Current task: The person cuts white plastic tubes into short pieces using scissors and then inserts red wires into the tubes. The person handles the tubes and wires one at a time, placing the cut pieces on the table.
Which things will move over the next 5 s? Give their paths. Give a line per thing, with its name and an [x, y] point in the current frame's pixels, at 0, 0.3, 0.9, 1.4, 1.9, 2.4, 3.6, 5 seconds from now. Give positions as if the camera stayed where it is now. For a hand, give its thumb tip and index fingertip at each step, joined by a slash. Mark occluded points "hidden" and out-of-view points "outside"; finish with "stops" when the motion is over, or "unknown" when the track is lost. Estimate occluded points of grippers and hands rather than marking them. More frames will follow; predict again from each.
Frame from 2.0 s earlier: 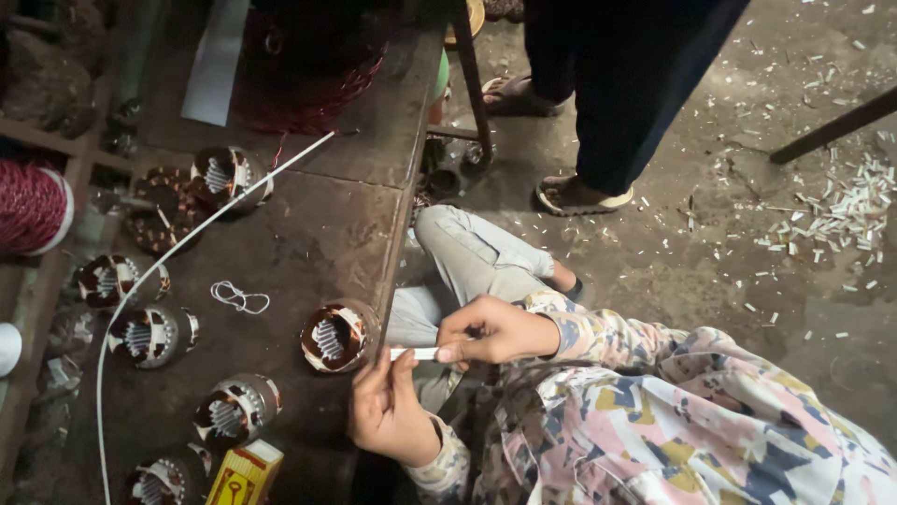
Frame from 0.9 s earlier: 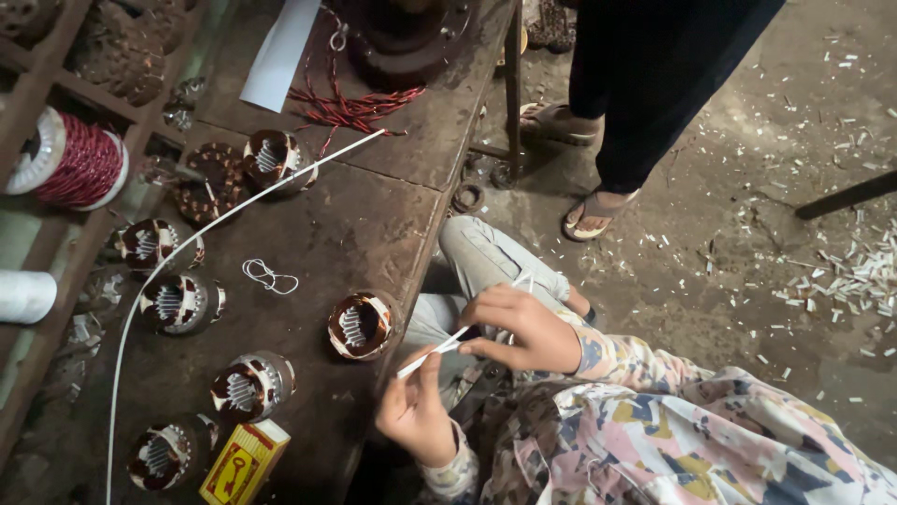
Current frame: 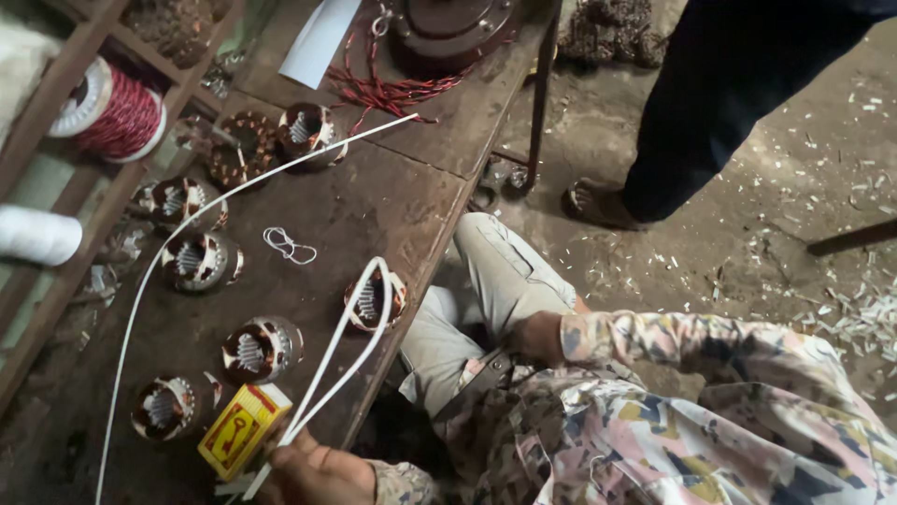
long white plastic tube: [341, 358] [287, 405] [322, 394] [335, 371] [346, 365] [355, 338] [342, 296] [395, 336]
metal scissors: [484, 376] [497, 354] [436, 418] [418, 415] [395, 430] [389, 411] [400, 413] [522, 352]
short white tube piece: [261, 478] [271, 492] outside [301, 475] [316, 460] [333, 437] [326, 433] [304, 439]
left hand: [255, 474]/[253, 461] outside [285, 502]/[289, 486] [302, 461]/[299, 451] [321, 452]/[317, 442] [333, 428]/[328, 423] [323, 431]/[327, 425] [310, 438]/[300, 443]
right hand: [524, 368]/[492, 356] [528, 376]/[517, 358] [463, 453]/[458, 437] [437, 456]/[436, 438] [425, 469]/[402, 454] [428, 460]/[391, 441] [440, 458]/[429, 456] [572, 337]/[520, 337]

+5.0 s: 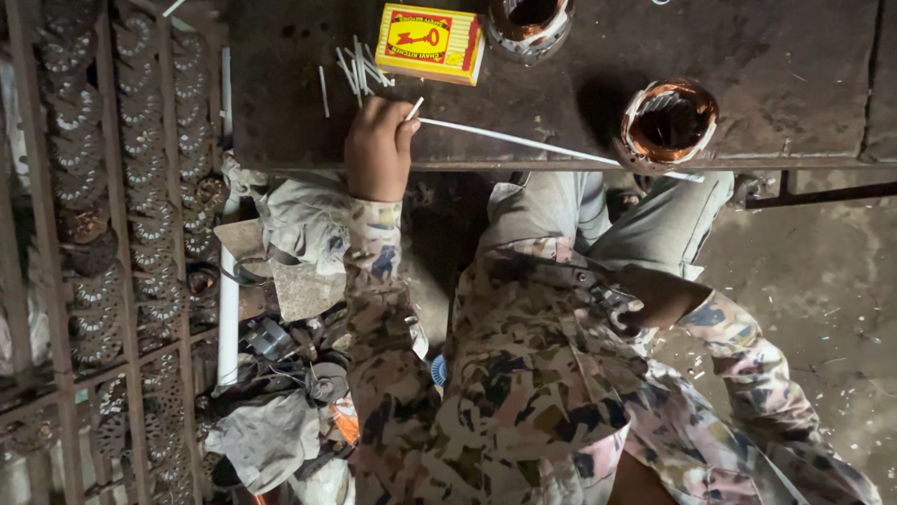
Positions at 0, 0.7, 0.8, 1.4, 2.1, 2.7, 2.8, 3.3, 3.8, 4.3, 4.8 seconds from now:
long white plastic tube: [554, 149] [623, 254] [643, 257] [658, 239] [634, 192] [605, 164] [605, 166] [603, 163] [595, 165] [584, 164] [580, 175]
short white tube piece: [415, 109] hidden hidden hidden [615, 183] [590, 141] [594, 146] [593, 144] [577, 138] [567, 140] [505, 84]
left hand: [418, 115]/[410, 108] [411, 216]/[407, 211] [432, 209]/[428, 202] [610, 270]/[639, 268] [609, 192]/[625, 158] [589, 143]/[599, 109] [591, 148]/[602, 116] [594, 145]/[603, 113] [575, 138]/[582, 111] [574, 159]/[586, 140] [518, 103]/[527, 88]
right hand: [611, 318]/[586, 269] [712, 254]/[683, 223] [798, 284]/[731, 264] [638, 252]/[613, 257] [623, 216]/[627, 218] [615, 198]/[612, 207] [610, 197]/[604, 210] [606, 194]/[603, 195] [600, 196]/[595, 191] [591, 194]/[583, 207] [600, 250]/[633, 245]

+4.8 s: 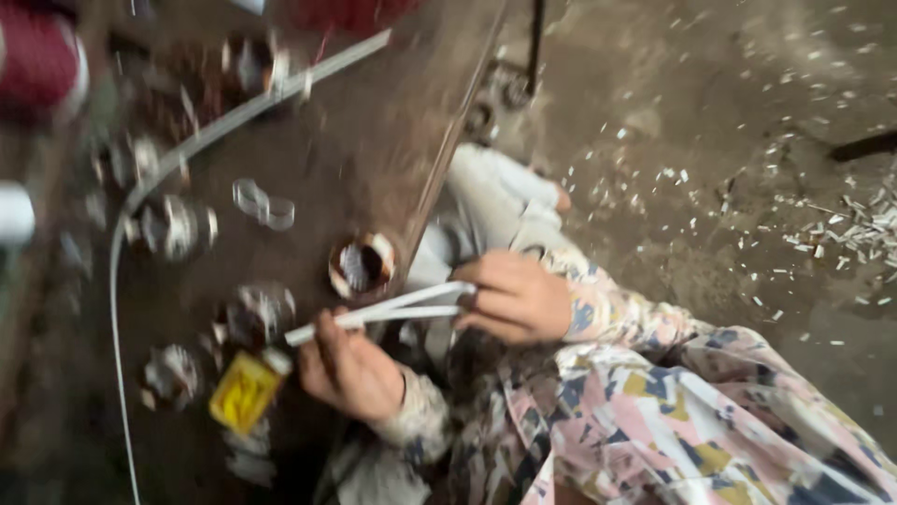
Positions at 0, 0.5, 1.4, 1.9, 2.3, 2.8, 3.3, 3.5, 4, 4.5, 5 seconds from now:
long white plastic tube: [399, 306] [419, 314] [435, 291] [343, 362] [340, 393] [347, 382] [369, 290] [367, 292] [360, 292] [430, 291] [437, 295]
metal scissors: [487, 329] [487, 329] [487, 329] [513, 291] [518, 281] [462, 333] [399, 353] [391, 366] [388, 374] [418, 369] [494, 332]
short white tube piece: [308, 334] [331, 345] [376, 329] [305, 443] [326, 476] [342, 477] [353, 366] [354, 371] [348, 370] [307, 426] [280, 430]
left hand: [327, 327]/[320, 315] [348, 336]/[340, 325] [390, 321]/[387, 311] [311, 438]/[301, 427] [329, 479]/[323, 470] [352, 476]/[341, 470] [350, 365]/[342, 363] [350, 367]/[345, 366] [346, 368]/[341, 368] [303, 426]/[299, 421] [276, 412]/[264, 422]
right hand: [463, 320]/[466, 297] [494, 316]/[492, 302] [499, 323]/[486, 277] [549, 268]/[526, 252] [564, 266]/[522, 270] [522, 336]/[485, 336] [449, 375]/[424, 356] [442, 379]/[406, 361] [445, 381]/[429, 372] [473, 358]/[472, 342] [572, 288]/[531, 278]

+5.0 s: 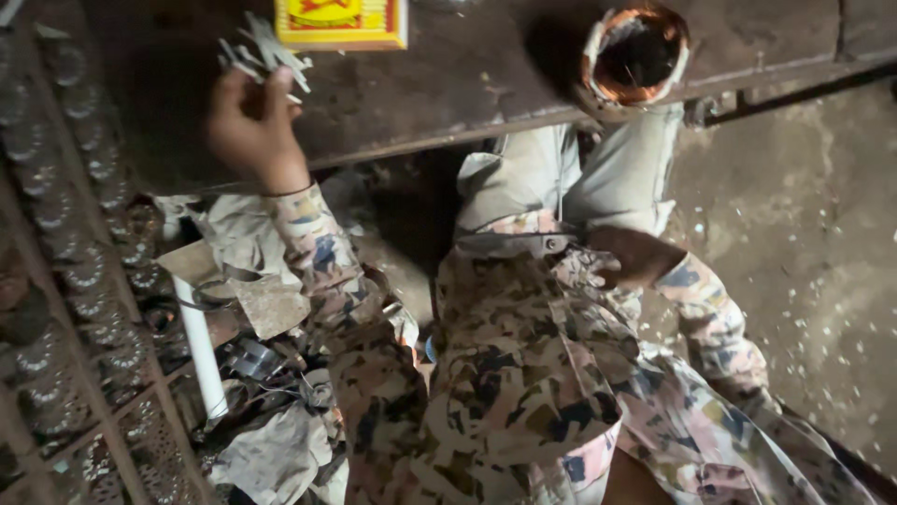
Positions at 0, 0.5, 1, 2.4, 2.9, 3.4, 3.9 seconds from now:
long white plastic tube: [533, 163] [568, 180] [624, 208] [552, 204] [548, 197] [536, 196] [539, 185]
short white tube piece: [266, 81] [247, 122] [512, 201] [536, 196] [535, 186] [510, 174] [524, 171]
left hand: [283, 63]/[260, 55] [260, 111]/[229, 97] [508, 202]/[494, 161] [530, 195]/[523, 155] [529, 188]/[520, 156] [505, 174]/[491, 143] [526, 180]/[515, 150]
right hand: [582, 278]/[568, 237] [555, 220]/[544, 194] [672, 231]/[675, 213] [574, 230]/[570, 210] [566, 222]/[562, 202] [577, 220]/[575, 224] [546, 207]/[546, 201]

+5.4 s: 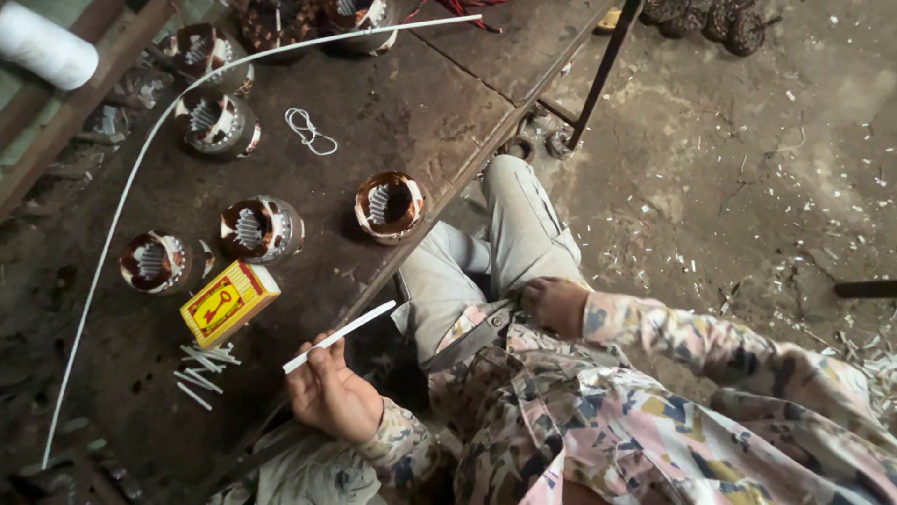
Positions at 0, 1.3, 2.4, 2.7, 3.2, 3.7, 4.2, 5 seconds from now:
long white plastic tube: [341, 334] [341, 293] [354, 285] [367, 191] [367, 191] [367, 191] [367, 191] [373, 182]
metal scissors: [493, 324] [389, 307] [401, 310] [409, 312] [528, 310] [529, 315] [512, 317] [495, 330]
short white tube piece: [304, 358] [329, 321] [347, 319] [344, 308] [244, 392] [274, 362] [363, 243] [367, 213]
left hand: [314, 353]/[305, 343] [335, 322]/[322, 319] [357, 319]/[344, 317] [352, 315]/[338, 312] [247, 388]/[237, 386] [262, 342]/[258, 352] [373, 249]/[361, 240] [376, 217]/[367, 219]
right hand: [551, 328]/[523, 303] [415, 357]/[388, 327] [412, 358]/[408, 332] [418, 356]/[414, 341] [547, 316]/[546, 303] [583, 323]/[545, 297] [549, 315]/[515, 291] [521, 338]/[487, 317]

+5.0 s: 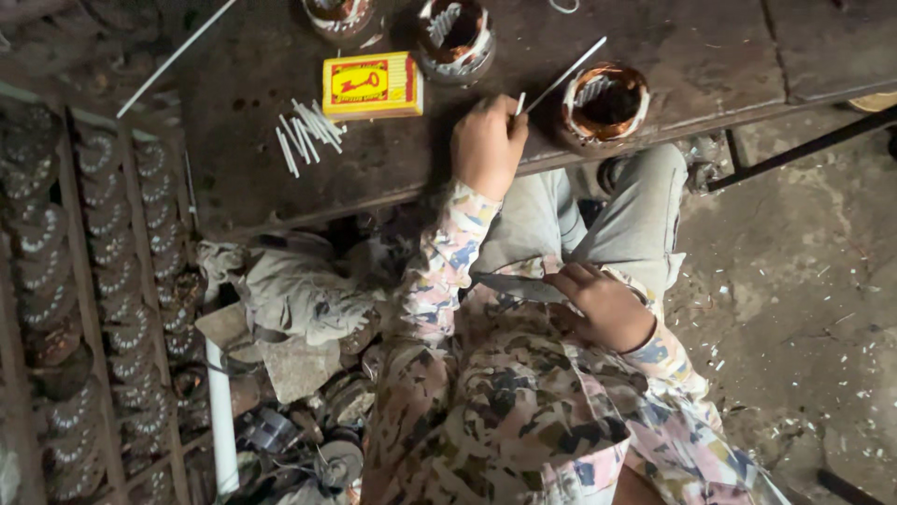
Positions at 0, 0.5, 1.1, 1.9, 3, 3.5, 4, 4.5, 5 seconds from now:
long white plastic tube: [565, 76] [611, 224] [587, 253] [617, 240] [602, 245] [586, 253] [555, 251] [570, 249] [571, 252]
metal scissors: [547, 290] [601, 306] stops
short white tube piece: [520, 104] [531, 251] [537, 220] [577, 237] [579, 239] [563, 240] [531, 239] [548, 237] [551, 241]
left hand: [524, 114]/[515, 109] [538, 267]/[538, 262] [550, 227]/[546, 198] [576, 242]/[573, 200] [581, 255]/[582, 219] [566, 246]/[559, 214] [535, 244]/[517, 223] [550, 239]/[537, 219] [555, 242]/[542, 224]
right hand: [561, 313]/[546, 275] [592, 223]/[572, 205] [610, 249]/[607, 242] [600, 254]/[605, 247] [592, 271]/[596, 257] [576, 274]/[584, 260] [554, 265]/[565, 257] [557, 266]/[569, 256] [556, 264]/[561, 255]

